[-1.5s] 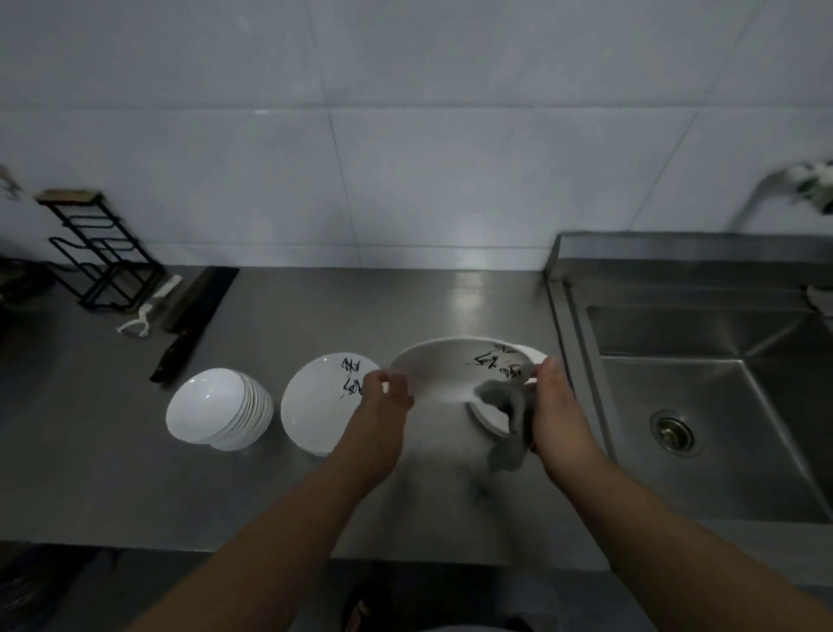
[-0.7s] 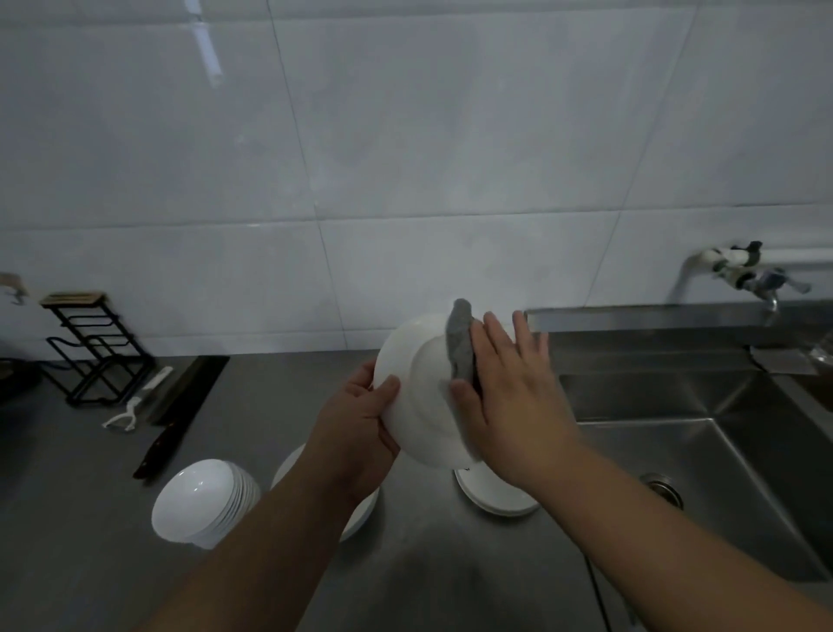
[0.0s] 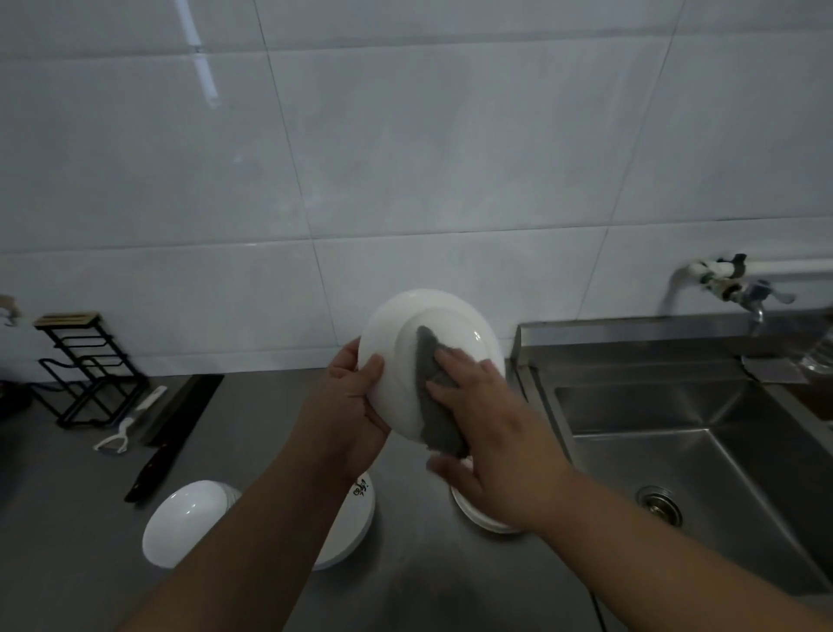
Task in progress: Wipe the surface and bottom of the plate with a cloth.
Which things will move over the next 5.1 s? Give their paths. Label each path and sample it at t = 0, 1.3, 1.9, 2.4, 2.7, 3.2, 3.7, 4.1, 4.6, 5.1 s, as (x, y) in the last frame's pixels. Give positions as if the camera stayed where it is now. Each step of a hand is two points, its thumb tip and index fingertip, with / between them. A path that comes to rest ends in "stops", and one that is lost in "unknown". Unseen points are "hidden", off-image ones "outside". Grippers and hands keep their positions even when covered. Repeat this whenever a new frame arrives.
gray cloth: (436, 391) (511, 350) (542, 328) (529, 358) (542, 354) (544, 349) (563, 358) (560, 297) (513, 322) (504, 428)
white plate with black calligraphy: (432, 365) (448, 344) (474, 347) (467, 339) (477, 326) (478, 346) (503, 333) (502, 344) (458, 323) (423, 377)
left hand: (378, 357)/(388, 338) (389, 336)/(404, 307) (431, 342)/(430, 317) (411, 336)/(420, 310) (431, 338)/(432, 308) (429, 357)/(435, 324) (476, 357)/(469, 321) (450, 343)/(459, 309) (414, 348)/(414, 316) (363, 384)/(376, 358)
right hand: (426, 450)/(436, 382) (498, 355)/(519, 288) (532, 330)/(538, 285) (508, 373)/(539, 300) (523, 365)/(557, 299) (532, 368)/(552, 309) (547, 367)/(583, 315) (579, 311)/(573, 276) (494, 358)/(528, 303) (510, 354)/(490, 365)

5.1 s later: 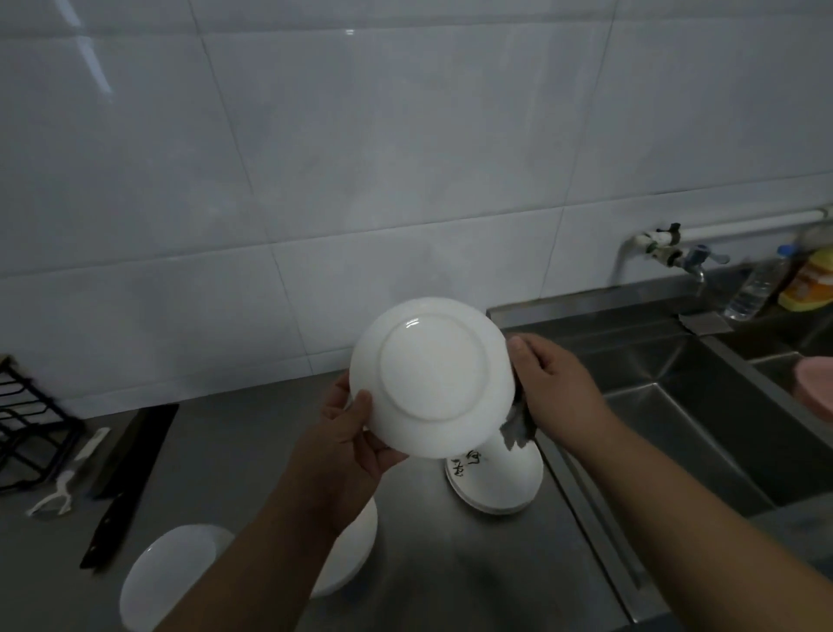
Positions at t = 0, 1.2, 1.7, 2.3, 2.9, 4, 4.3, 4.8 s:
gray cloth: (518, 414) (558, 434) (537, 435) (488, 439) (384, 512) (507, 568) (517, 575) (464, 535)
white plate with black calligraphy: (432, 377) (512, 452) (498, 455) stops
white plate with black calligraphy: (338, 545) (338, 545) (338, 545) (338, 545) (321, 525) (442, 568) (455, 572) (453, 574)
left hand: (369, 393)/(376, 363) (480, 439)/(477, 454) (479, 463)/(455, 451) (401, 474)/(376, 457) (285, 570)/(261, 545) (412, 621)/(391, 570) (427, 625)/(401, 576) (426, 622)/(390, 568)
right hand: (514, 341)/(494, 354) (550, 447)/(546, 430) (534, 440)/(528, 427) (475, 438)/(477, 441) (364, 524)/(373, 492) (489, 581)/(494, 549) (502, 581)/(505, 549) (457, 615)/(449, 553)

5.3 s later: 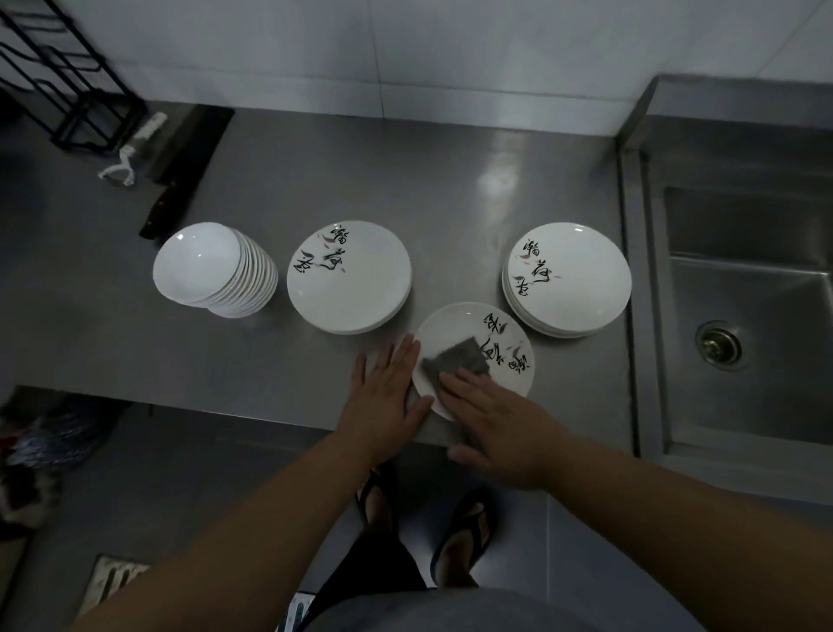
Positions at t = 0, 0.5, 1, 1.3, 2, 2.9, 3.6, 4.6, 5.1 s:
gray cloth: (456, 364) (472, 370) (521, 338) (496, 316) (526, 378) (527, 377) (528, 362) (555, 451) (543, 334)
white plate with black calligraphy: (474, 360) (471, 356) (468, 358) (467, 356) (472, 371) (473, 371) (473, 371) (471, 361) (485, 269)
left hand: (428, 394)/(413, 341) (429, 393)/(412, 340) (428, 393)/(415, 340) (434, 395)/(415, 343) (442, 426)/(427, 409) (446, 428)/(445, 400) (446, 430)/(440, 400) (437, 382)/(416, 347) (437, 270)/(415, 271)
right hand: (448, 446)/(442, 385) (465, 457)/(460, 390) (486, 401)/(504, 346) (474, 368)/(494, 318) (482, 418)/(508, 371) (489, 426)/(509, 374) (487, 414)/(515, 364) (518, 370)/(534, 378) (591, 256)/(565, 283)

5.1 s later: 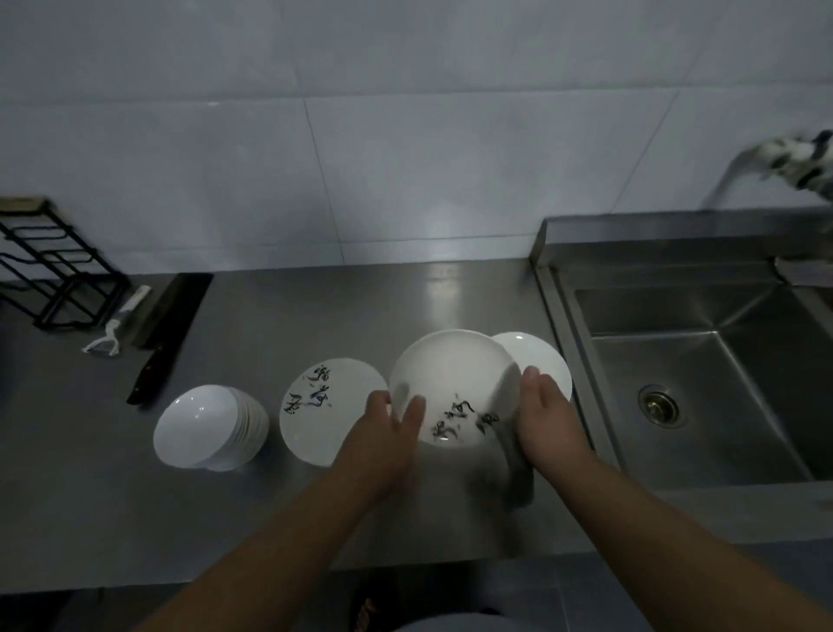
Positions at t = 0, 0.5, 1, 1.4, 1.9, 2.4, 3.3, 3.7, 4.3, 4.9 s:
gray cloth: (512, 437) (535, 350) (435, 231) (438, 273) (436, 282) (513, 219) (631, 257) (621, 252) (596, 246) (613, 226)
white plate with black calligraphy: (454, 388) (426, 310) (422, 282) (414, 280) (402, 279) (467, 304) (545, 261) (544, 217) (516, 241) (533, 234)
left hand: (417, 399)/(398, 400) (372, 294)/(380, 275) (382, 257)/(391, 228) (373, 257)/(386, 229) (353, 261)/(369, 232) (428, 283)/(440, 245) (491, 232)/(486, 201) (486, 205)/(477, 169) (456, 224)/(460, 192) (486, 219)/(492, 188)
right hand: (531, 370)/(518, 390) (544, 268)/(538, 280) (425, 271)/(468, 184) (426, 303)/(460, 228) (400, 334)/(456, 247) (517, 232)/(514, 162) (612, 265)/(651, 176) (612, 235)/(653, 171) (574, 261)/(613, 179) (613, 160)/(596, 126)

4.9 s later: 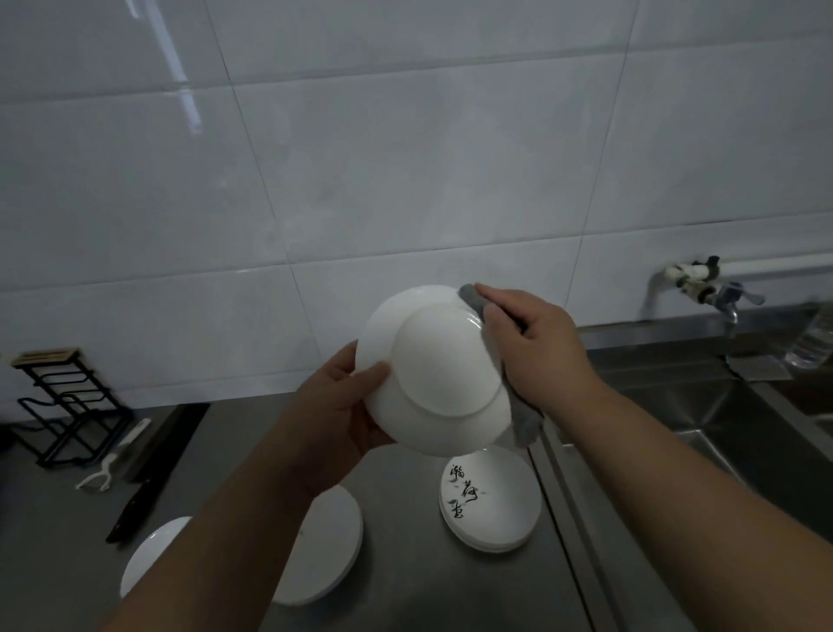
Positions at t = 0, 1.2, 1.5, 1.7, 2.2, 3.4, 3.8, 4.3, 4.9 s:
gray cloth: (501, 358) (450, 355) (443, 336) (406, 366) (522, 553) (532, 469) (532, 471) (495, 482) (370, 528)
white plate with black calligraphy: (436, 370) (420, 351) (398, 353) (397, 368) (433, 477) (492, 492) stops
left hand: (388, 366)/(401, 339) (391, 369)/(388, 333) (367, 372)/(367, 337) (363, 388)/(365, 352) (387, 465)/(402, 454) (469, 501)/(446, 494) (473, 506)/(447, 489) (437, 513)/(409, 478) (278, 579)/(259, 567)
right hand: (490, 312)/(476, 290) (412, 414)/(450, 346) (426, 365)/(455, 314) (398, 401)/(416, 348) (496, 457)/(504, 507) (531, 479)/(525, 464) (528, 480)/(527, 467) (482, 488)/(488, 466) (345, 525)/(372, 531)

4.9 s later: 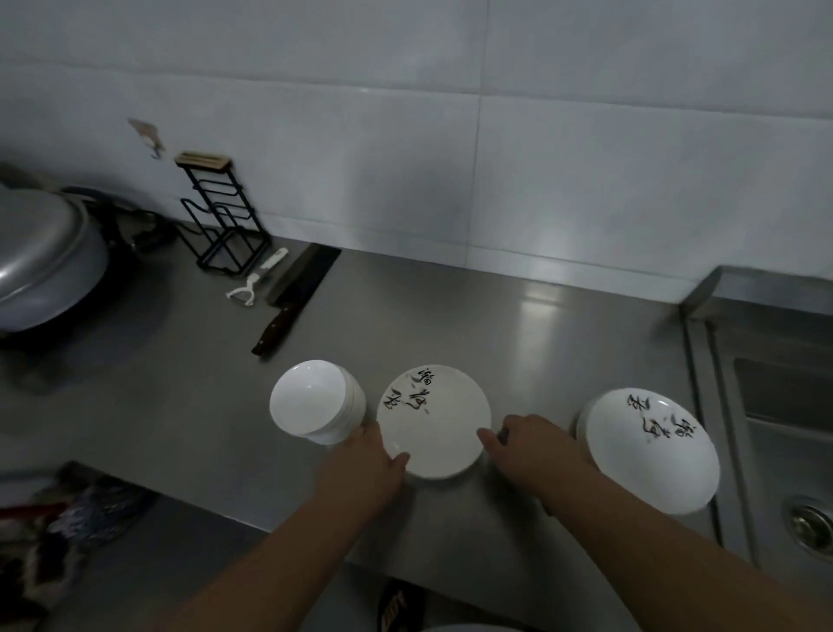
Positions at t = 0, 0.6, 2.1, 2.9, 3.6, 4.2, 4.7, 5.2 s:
gray cloth: (504, 438) (496, 439) (558, 510) (560, 494) (552, 466) (589, 515) (594, 542) (584, 542)
white plate with black calligraphy: (433, 420) (438, 419) (545, 524) (539, 522) (536, 521) (538, 521) (541, 524) (532, 538)
left hand: (407, 452)/(385, 430) (408, 440)/(385, 417) (508, 556)/(493, 487) (503, 558)/(490, 487) (500, 555)/(487, 486) (507, 566)/(490, 495) (515, 583)/(491, 546) (521, 600)/(501, 546)
right hand: (480, 427)/(502, 439) (483, 429)/(498, 441) (557, 558)/(573, 499) (544, 574)/(553, 499) (539, 536)/(544, 469) (559, 566)/(577, 521) (555, 594)/(576, 542) (572, 606)/(568, 538)

